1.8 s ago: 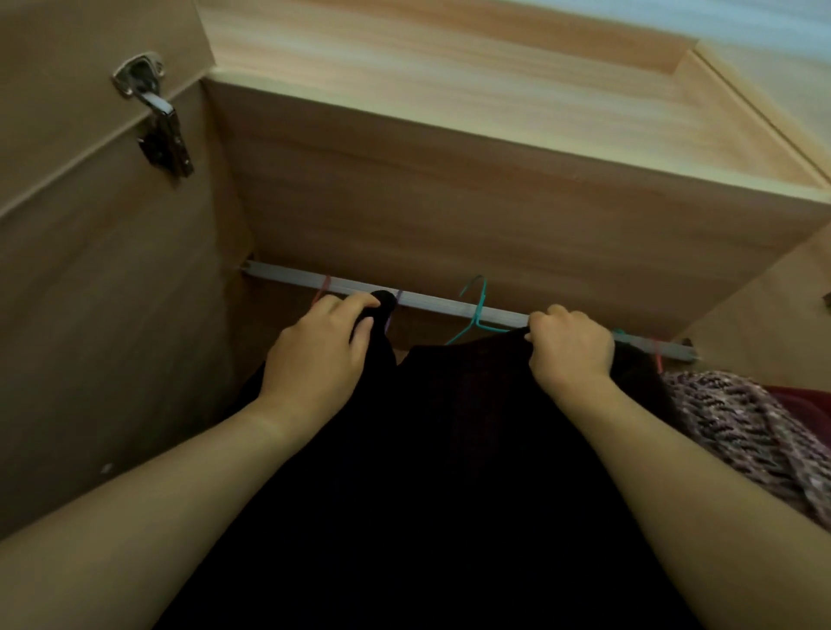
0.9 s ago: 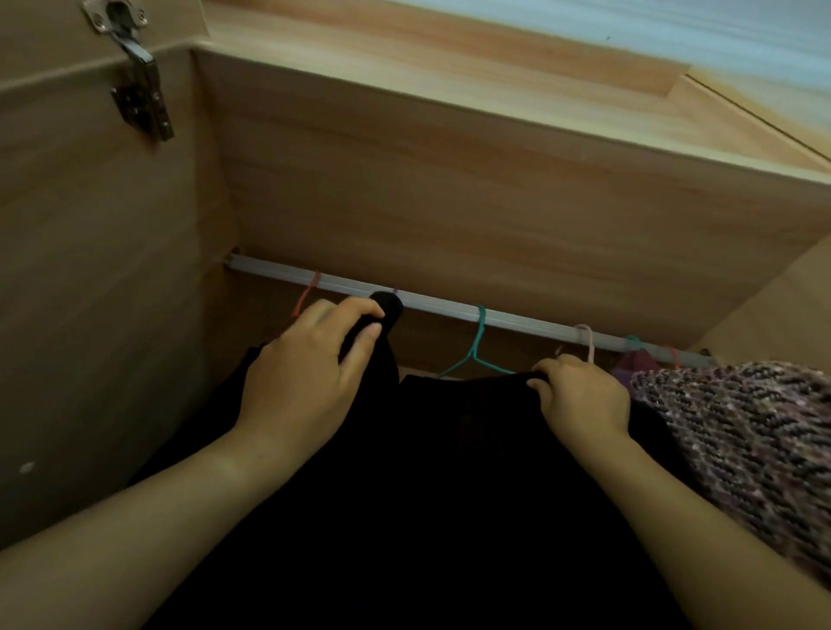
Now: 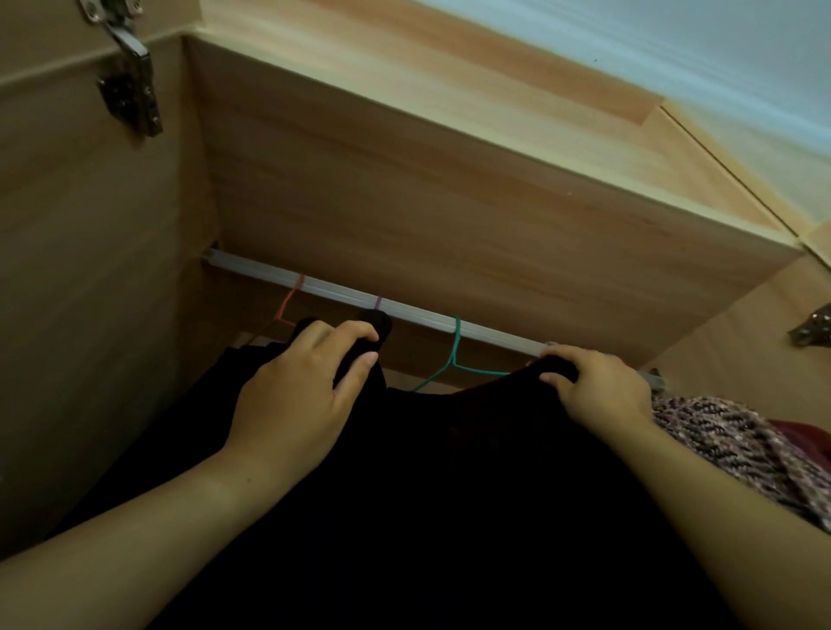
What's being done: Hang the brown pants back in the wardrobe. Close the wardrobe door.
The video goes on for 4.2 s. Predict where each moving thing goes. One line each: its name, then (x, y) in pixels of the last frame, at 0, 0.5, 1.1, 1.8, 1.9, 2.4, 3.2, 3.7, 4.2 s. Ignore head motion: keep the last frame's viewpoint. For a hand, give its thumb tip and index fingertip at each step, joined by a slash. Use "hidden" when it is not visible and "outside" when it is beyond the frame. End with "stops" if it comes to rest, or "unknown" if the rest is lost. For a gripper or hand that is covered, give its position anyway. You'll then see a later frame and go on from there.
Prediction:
left hand: (371, 350)/(382, 329) (366, 360)/(374, 314) (402, 556)/(388, 411) unknown
right hand: (544, 364)/(540, 344) (534, 391)/(533, 355) (511, 549)/(516, 498) unknown

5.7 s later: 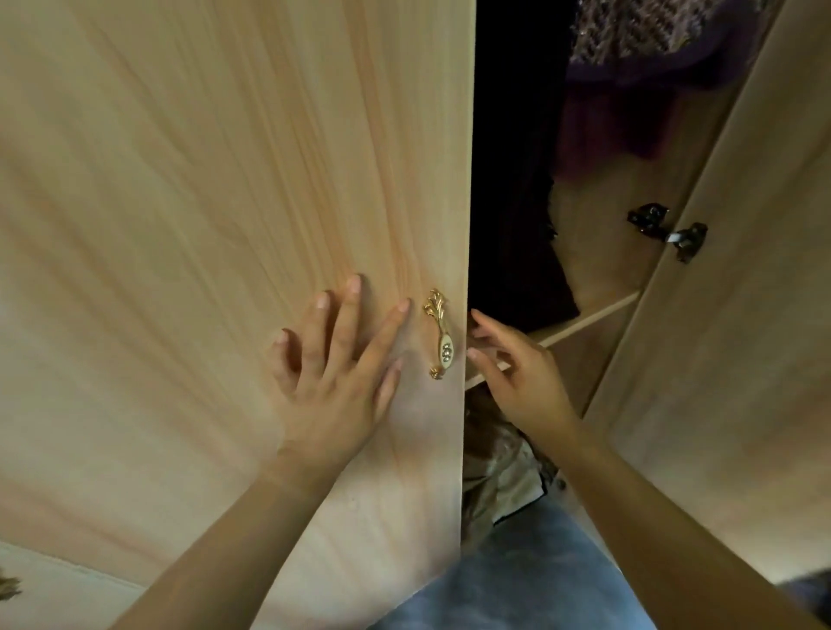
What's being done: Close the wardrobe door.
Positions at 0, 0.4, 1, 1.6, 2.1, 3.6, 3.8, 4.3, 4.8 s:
wooden wardrobe door: (260, 286) (253, 361) stops
wooden wardrobe door: (734, 325) (734, 325) (734, 325) (734, 325) (789, 269) (612, 236) (609, 232) (586, 215) (563, 206)
left hand: (395, 352)/(392, 299) (485, 494)/(485, 432) outside outside outside (586, 454)/(585, 425) (561, 417)/(548, 387) (506, 325)/(489, 297) (476, 301)/(464, 280)
right hand: (471, 350)/(472, 309) (549, 523)/(566, 477) outside outside outside (635, 360)/(668, 272) (604, 339)/(631, 259) (555, 302)/(566, 254) (534, 286)/(539, 253)

